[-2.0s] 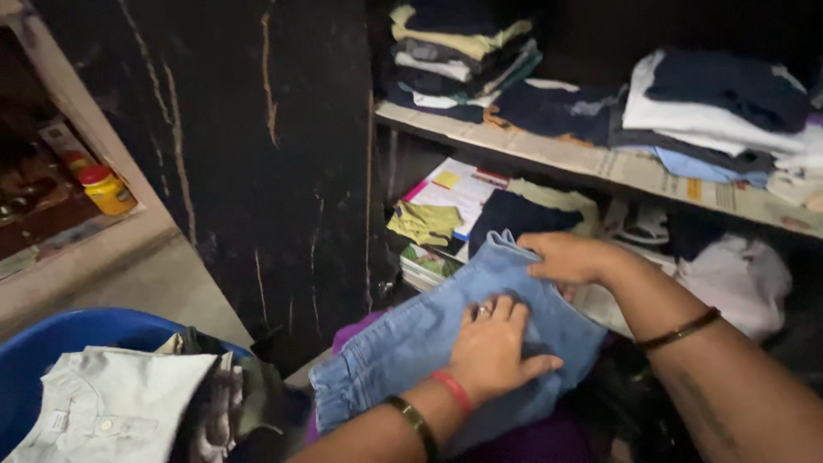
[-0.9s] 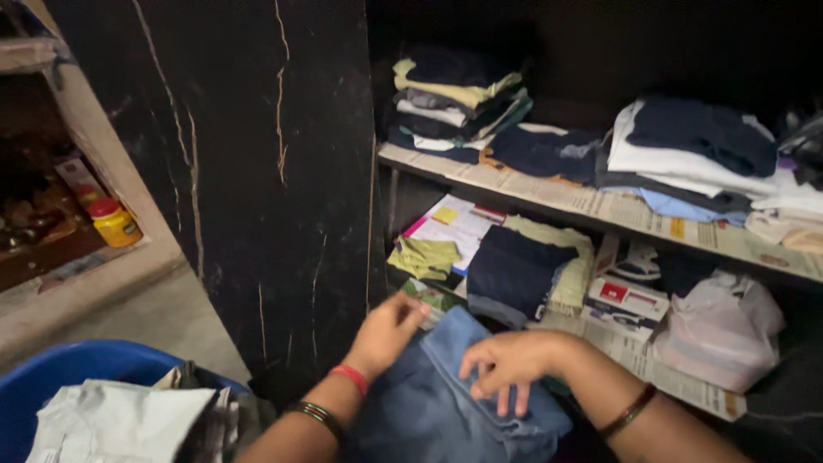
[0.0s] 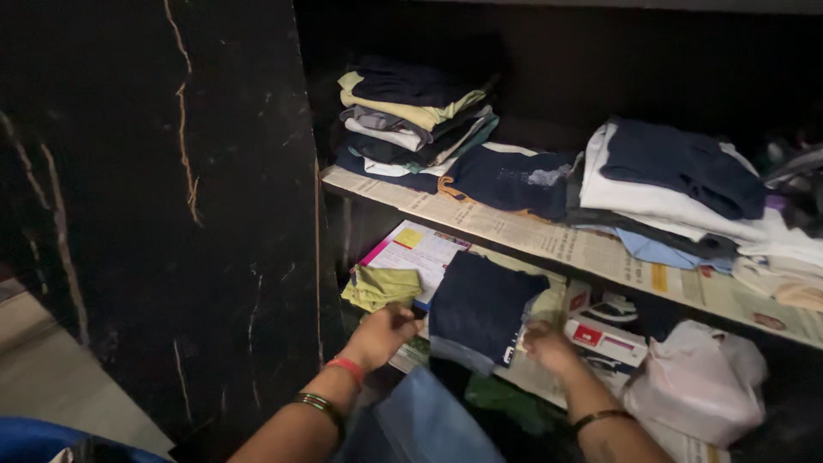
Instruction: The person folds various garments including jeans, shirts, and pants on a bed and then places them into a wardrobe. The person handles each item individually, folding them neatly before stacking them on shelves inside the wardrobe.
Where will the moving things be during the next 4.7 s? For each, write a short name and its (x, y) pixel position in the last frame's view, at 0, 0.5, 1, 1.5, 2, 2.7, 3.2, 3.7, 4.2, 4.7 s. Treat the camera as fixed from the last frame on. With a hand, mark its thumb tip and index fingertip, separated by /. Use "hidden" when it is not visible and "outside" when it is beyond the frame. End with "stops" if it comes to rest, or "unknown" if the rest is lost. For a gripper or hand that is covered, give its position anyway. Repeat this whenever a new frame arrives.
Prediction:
light blue denim jeans: (418, 427) (418, 427) (418, 427) (424, 443) (396, 386) (298, 230) (356, 200) (372, 208) (523, 153) (493, 196)
folded navy garment with grey hem: (481, 309) (494, 312) (497, 327) (488, 281) stops
left hand: (420, 326)/(408, 318) (460, 323)/(446, 313) (460, 327)/(443, 315) (430, 395)/(421, 366) (365, 328)/(377, 317) (282, 202)/(333, 225) (252, 160)/(283, 152) (224, 151)/(290, 148) (444, 113)/(479, 109) (454, 202)/(413, 164)
right hand: (525, 338)/(518, 327) (526, 315)/(555, 307) (535, 330)/(559, 317) (451, 386)/(457, 392) (406, 390)/(396, 363) (313, 253)/(326, 249) (424, 222)/(391, 271) (470, 154)/(412, 183) (597, 115)/(576, 120) (537, 170)/(555, 147)

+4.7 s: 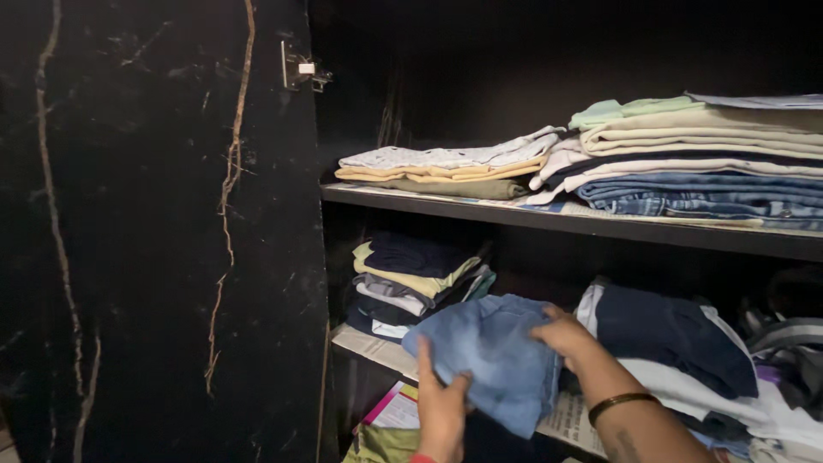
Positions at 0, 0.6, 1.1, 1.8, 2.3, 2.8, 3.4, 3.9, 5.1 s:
light blue denim jeans: (491, 354) (498, 313) (508, 321) (515, 311) (508, 302) (523, 312) (520, 319) (518, 310) (532, 311)
left hand: (467, 376)/(424, 338) (492, 344)/(466, 299) (499, 350)/(477, 324) (497, 333)/(475, 312) (470, 328)/(473, 305) (469, 315)/(482, 307) (481, 361)/(478, 344) (495, 329)/(484, 342) (470, 340)/(483, 326)
right hand: (529, 333)/(539, 309) (536, 294)/(548, 279) (560, 303)/(553, 288) (541, 374)/(530, 326) (557, 334)/(544, 308) (557, 338)/(564, 308) (575, 367)/(556, 345) (555, 331)/(571, 315) (551, 375)/(563, 348)

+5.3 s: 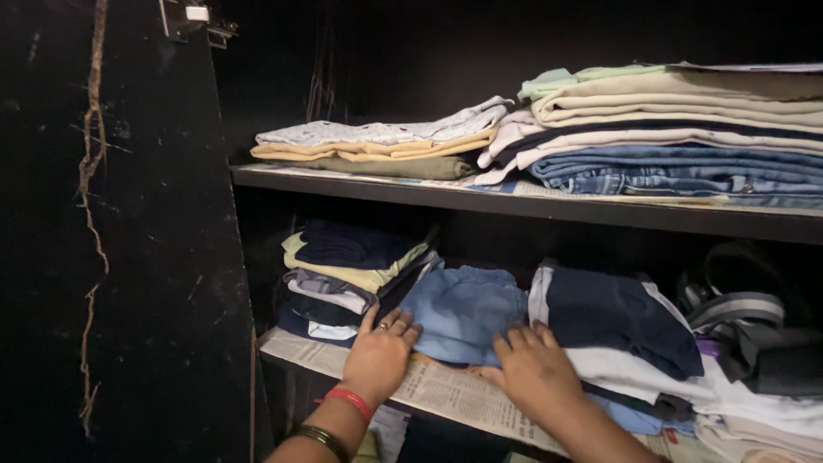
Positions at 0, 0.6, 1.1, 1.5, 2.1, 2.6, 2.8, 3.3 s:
light blue denim jeans: (465, 311) (464, 313) (458, 307) (470, 328) (498, 429) stops
folded navy garment with grey hem: (450, 445) (450, 445) (450, 445) (450, 445) (450, 445) (450, 445) (450, 445) outside
left hand: (409, 346)/(418, 325) (462, 358)/(439, 321) (455, 352)/(437, 322) (431, 358)/(430, 329) outside/(428, 430) outside outside outside
right hand: (477, 370)/(493, 331) (438, 308)/(462, 289) (446, 336)/(465, 315) (455, 373)/(475, 339) (497, 415)/(485, 395) outside outside outside

